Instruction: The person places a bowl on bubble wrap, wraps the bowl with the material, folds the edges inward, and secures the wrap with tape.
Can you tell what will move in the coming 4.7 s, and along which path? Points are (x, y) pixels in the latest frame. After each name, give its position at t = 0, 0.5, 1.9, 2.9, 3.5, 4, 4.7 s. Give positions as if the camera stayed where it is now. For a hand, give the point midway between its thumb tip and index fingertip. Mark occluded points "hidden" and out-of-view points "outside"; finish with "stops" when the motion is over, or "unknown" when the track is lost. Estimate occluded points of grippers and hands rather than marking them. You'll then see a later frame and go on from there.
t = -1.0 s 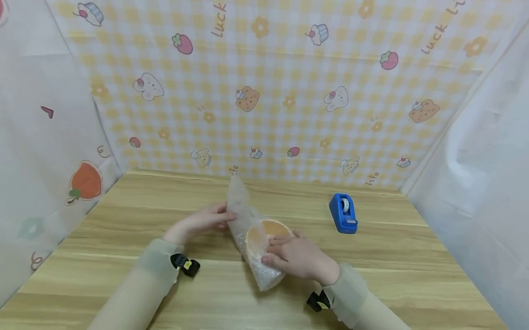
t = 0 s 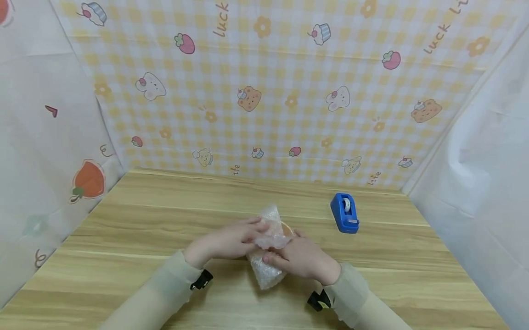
left hand: (264, 244) (269, 247) (271, 252) (284, 256) stops
right hand: (258, 252) (261, 254) (266, 260) (313, 217) (350, 209) (353, 215) (349, 216)

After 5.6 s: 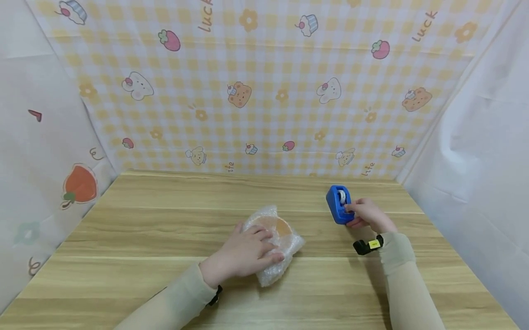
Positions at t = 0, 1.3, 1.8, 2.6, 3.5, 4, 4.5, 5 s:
right hand: (344, 209) (346, 212) (345, 214) (347, 224) (347, 226) (346, 228) (349, 227) (355, 219)

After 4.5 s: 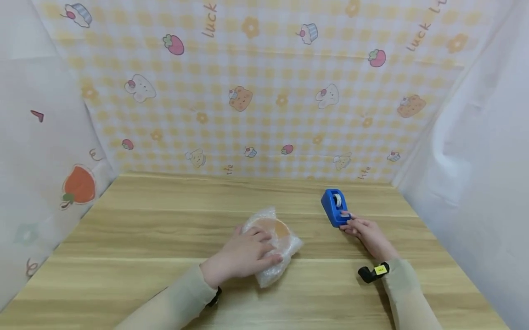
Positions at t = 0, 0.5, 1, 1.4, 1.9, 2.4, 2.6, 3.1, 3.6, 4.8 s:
strip of clear tape: hidden (351, 215) (354, 205) (309, 208) (284, 221) (274, 230) (272, 230) (268, 234) (267, 235) hidden
right hand: (346, 228) (352, 221) (355, 211) (314, 212) (286, 222) (279, 236) (277, 236) (274, 240) (273, 240) (265, 239)

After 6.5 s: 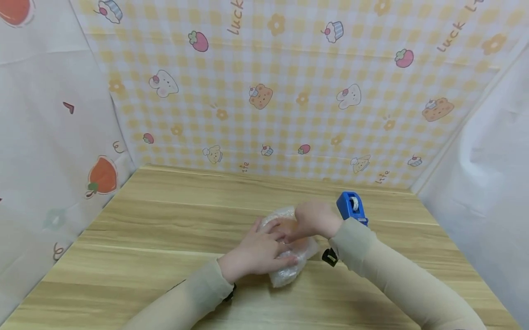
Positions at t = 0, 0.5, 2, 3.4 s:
left hand: (294, 256) (294, 254) (294, 257) (279, 254)
right hand: (292, 235) (290, 235) (294, 231) (303, 245)

